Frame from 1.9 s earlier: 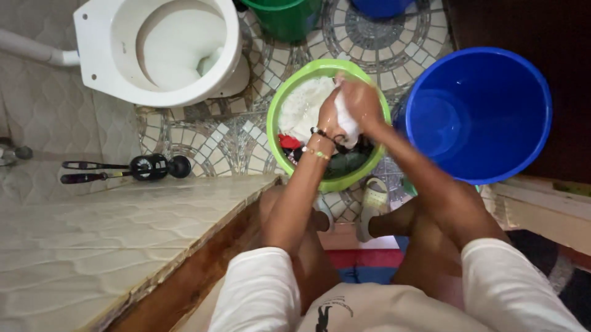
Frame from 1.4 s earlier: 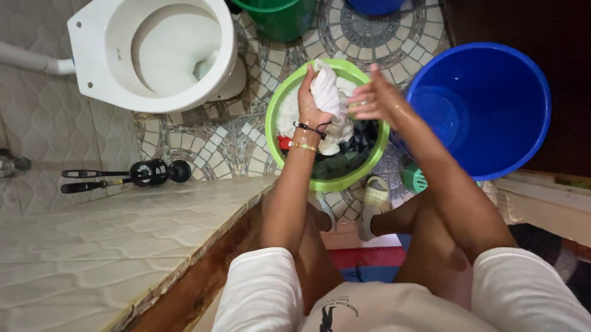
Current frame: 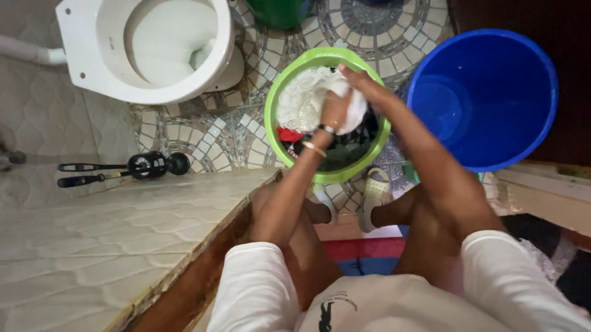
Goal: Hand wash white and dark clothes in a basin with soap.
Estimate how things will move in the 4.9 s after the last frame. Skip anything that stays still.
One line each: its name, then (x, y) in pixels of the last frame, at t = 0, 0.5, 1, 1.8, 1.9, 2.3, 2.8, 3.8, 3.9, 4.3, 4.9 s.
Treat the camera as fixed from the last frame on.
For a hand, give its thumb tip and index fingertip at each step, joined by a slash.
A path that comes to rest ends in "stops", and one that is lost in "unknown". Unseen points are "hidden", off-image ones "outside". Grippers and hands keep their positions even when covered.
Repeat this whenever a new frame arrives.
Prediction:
white garment: (347, 103) (352, 95) (332, 96) (349, 102) (341, 100) (344, 111) (339, 102) (353, 84) (347, 82) (331, 90) (318, 92)
left hand: (357, 91)/(352, 100) (324, 70)/(354, 77) (329, 81)/(334, 86) (328, 69)/(353, 70) (327, 67)/(350, 68) (332, 79)/(341, 74) (308, 57)/(317, 58) (331, 63)/(332, 56) (309, 57)/(306, 45) (275, 55)/(269, 39) (244, 67)/(227, 61)
right hand: (341, 70)/(334, 84) (336, 98)/(338, 88) (337, 76)/(339, 97) (339, 87)/(338, 77) (332, 111)/(328, 103) (327, 101)/(331, 98) (370, 62)/(360, 80) (376, 76)/(386, 47) (374, 80)/(384, 46) (383, 101)/(383, 92) (382, 85)/(386, 80)

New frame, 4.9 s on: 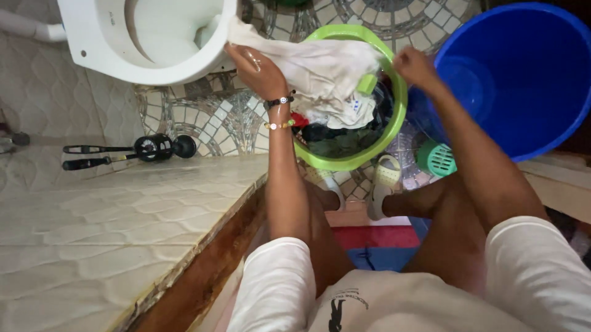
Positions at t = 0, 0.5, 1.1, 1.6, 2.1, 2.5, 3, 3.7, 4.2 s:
white garment: (323, 74) (324, 69) (330, 85) (326, 87) (332, 98) (330, 96) (331, 90) (363, 89) (335, 84)
green soap bar: (367, 84) (362, 70) (356, 52) (333, 86) (331, 85) (338, 103) (347, 86) (401, 66) (324, 134)
left hand: (244, 48)/(226, 41) (287, 38)/(290, 34) (326, 52)/(308, 40) (319, 93)/(310, 86) (320, 102)/(311, 93) (318, 93)/(310, 91) (352, 59)/(337, 70) (336, 89)/(338, 87) (328, 75)/(319, 53)
right hand: (391, 66)/(396, 61) (350, 95)/(350, 81) (346, 56)/(351, 41) (325, 88)/(338, 76) (318, 90)/(337, 71) (329, 111)/(337, 96) (357, 61)/(338, 72) (396, 83)/(386, 44) (323, 153)/(310, 125)

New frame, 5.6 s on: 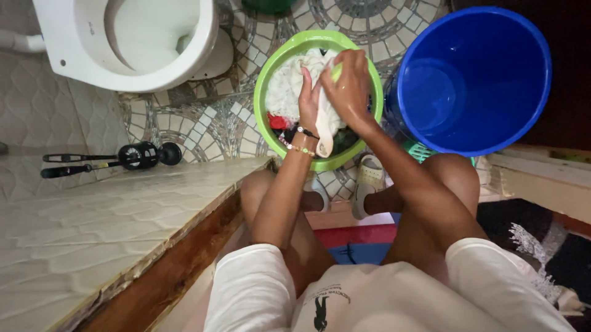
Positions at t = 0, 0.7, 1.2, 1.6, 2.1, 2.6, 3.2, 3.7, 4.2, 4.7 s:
white garment: (325, 109) (333, 96) (333, 86) (344, 81) (344, 73) (335, 84) (352, 96) (365, 77) (349, 78) (347, 77)
green soap bar: (337, 72) (360, 77) hidden hidden hidden hidden hidden hidden hidden hidden
left hand: (301, 71)/(334, 63) (335, 92)/(333, 75) (334, 87)/(337, 65) (329, 79)/(325, 74) (311, 43)/(319, 67) (341, 64)/(350, 82) (346, 66)/(357, 66) (343, 50)/(354, 68) (325, 56)/(323, 64) (325, 42)/(335, 62)
right hand: (321, 74)/(333, 66) (354, 57)/(367, 60) (361, 38)/(338, 57) (382, 50)/(389, 49) (367, 43)/(373, 31) (330, 73)/(349, 63) (344, 51)/(351, 54) (401, 8)/(400, 16) (383, 34)/(382, 32) (367, 44)/(360, 39)

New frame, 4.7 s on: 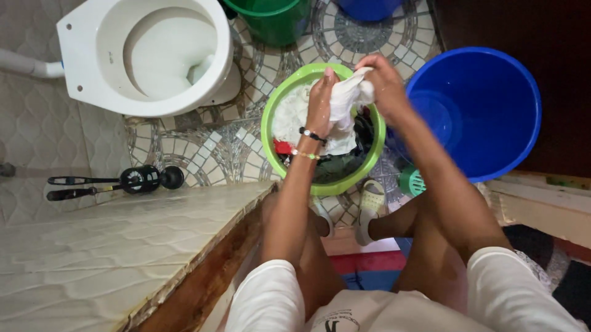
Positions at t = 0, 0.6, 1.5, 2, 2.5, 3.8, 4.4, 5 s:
white garment: (347, 103) (339, 106) (330, 109) (356, 105) (328, 108) (354, 111) (346, 106) (345, 107)
left hand: (327, 71)/(336, 89) (322, 81)/(333, 103) (319, 75)/(320, 96) (344, 108)/(341, 99) (287, 85)/(293, 88) (345, 80)/(356, 101) (331, 85)/(330, 82) (330, 77)/(343, 84)
right hand: (366, 74)/(359, 69) (327, 97)/(333, 104) (317, 114)/(321, 119) (391, 37)/(385, 52) (357, 108)/(363, 93) (358, 69)/(358, 83) (361, 83)/(364, 88) (355, 81)/(354, 79)

